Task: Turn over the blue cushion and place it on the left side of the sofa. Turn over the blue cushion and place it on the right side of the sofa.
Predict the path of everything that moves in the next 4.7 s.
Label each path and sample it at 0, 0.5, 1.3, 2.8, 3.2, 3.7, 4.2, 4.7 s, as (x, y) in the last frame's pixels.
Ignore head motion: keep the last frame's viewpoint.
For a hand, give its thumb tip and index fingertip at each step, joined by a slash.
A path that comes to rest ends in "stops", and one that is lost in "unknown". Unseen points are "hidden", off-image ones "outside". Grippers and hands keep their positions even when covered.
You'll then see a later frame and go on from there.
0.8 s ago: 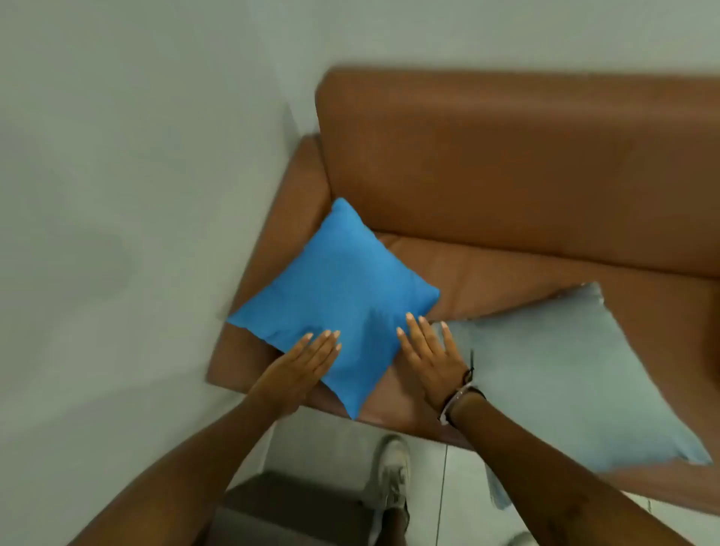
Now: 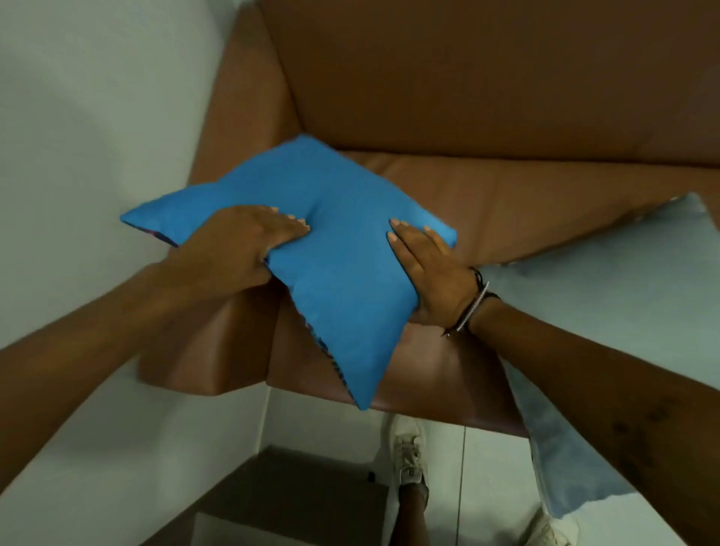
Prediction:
blue cushion with patterned side: (321, 250) (368, 100) (435, 64) hidden hidden (633, 107) stops
left hand: (282, 267)/(296, 230) (326, 89)/(320, 76) (413, 48)/outside outside outside outside outside outside
right hand: (391, 306)/(394, 231) (468, 128)/(477, 96) outside outside outside outside outside outside

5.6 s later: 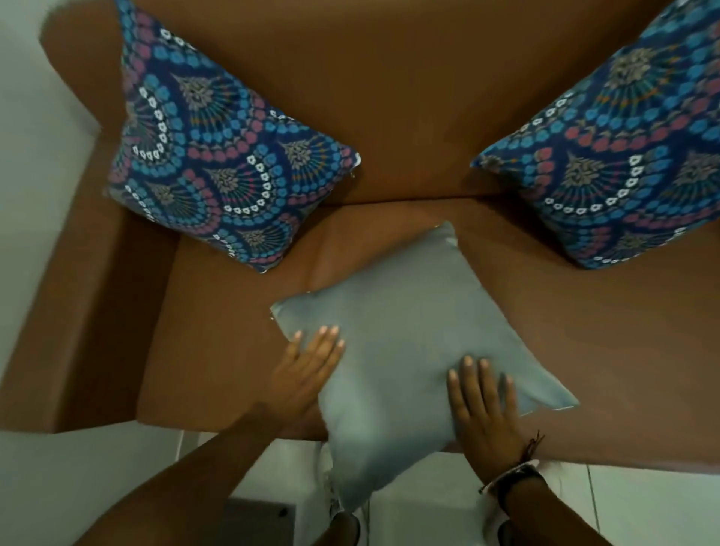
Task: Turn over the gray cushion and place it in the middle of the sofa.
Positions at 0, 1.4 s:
gray cushion with cream floral side: (411, 355) (424, 144)
left hand: (331, 372)/(339, 331) (382, 128)/(353, 113)
right hand: (447, 408)/(458, 373) (473, 163)/(527, 97)

